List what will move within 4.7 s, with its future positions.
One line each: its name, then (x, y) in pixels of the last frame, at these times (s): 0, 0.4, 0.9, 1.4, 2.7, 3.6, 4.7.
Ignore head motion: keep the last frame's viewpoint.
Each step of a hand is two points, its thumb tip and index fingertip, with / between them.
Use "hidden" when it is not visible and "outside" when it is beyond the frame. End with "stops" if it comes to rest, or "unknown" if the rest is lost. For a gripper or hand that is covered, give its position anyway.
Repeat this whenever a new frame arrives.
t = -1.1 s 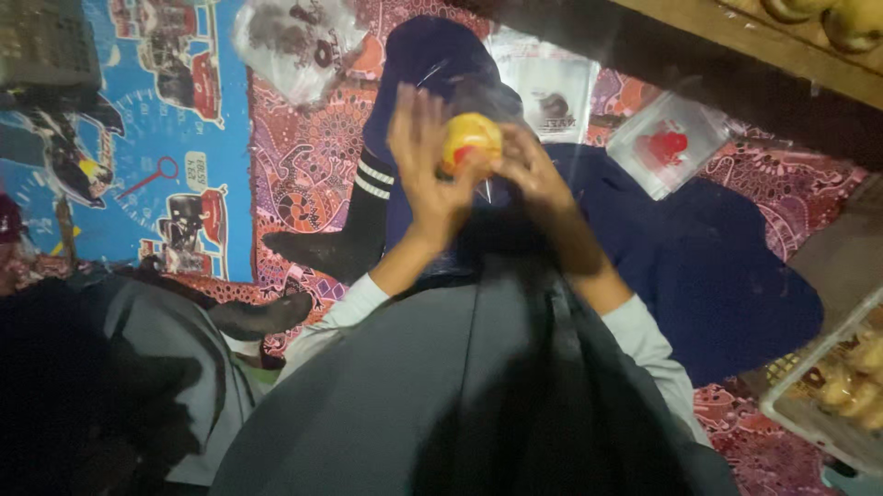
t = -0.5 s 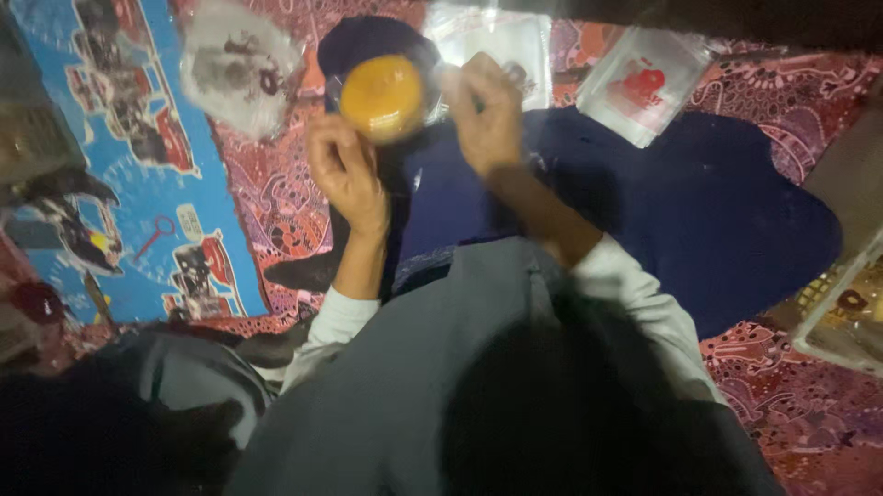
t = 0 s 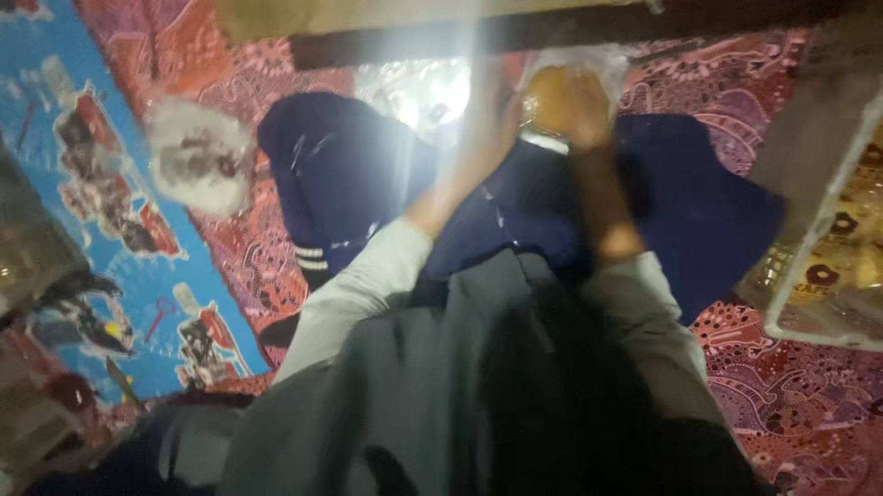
yellow bun in sealed clear wrapper: (553, 99) (603, 100) (691, 101) stops
clear plastic bag with red logo: (554, 111) (555, 105) (567, 73) (603, 40) outside (373, 205) (382, 202)
round yellow bun: hidden outside hidden hidden outside (356, 220) (370, 211)
left hand: (517, 102)/(513, 80) (556, 83)/(556, 60) (535, 72)/(537, 45) (596, 117)/(578, 67) (656, 84)/outside (330, 201)/(337, 193) (356, 192)/(362, 178)
right hand: (577, 77)/(595, 64) (642, 50)/(691, 24) (588, 84)/(608, 105) (599, 80)/(626, 23) outside (365, 233)/(379, 213) (354, 168)/(326, 149)

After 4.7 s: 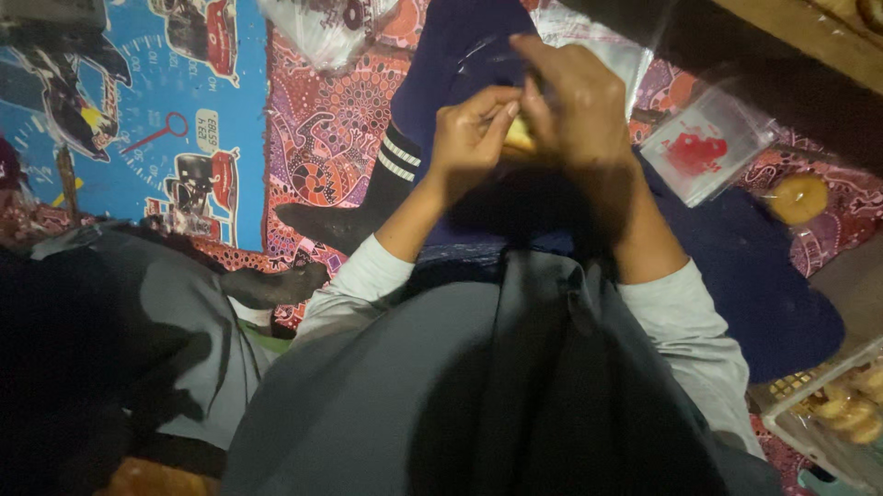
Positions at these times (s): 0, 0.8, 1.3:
clear plastic bag with red logo: (516, 131) (517, 104) (507, 131)
round yellow bun: (519, 135) (518, 111) (507, 130)
left hand: (511, 107)/(521, 96) (488, 94)/(496, 84) (458, 96)/(487, 97)
right hand: (536, 81)/(533, 42) (625, 103)/(626, 90) (546, 113)/(523, 102)

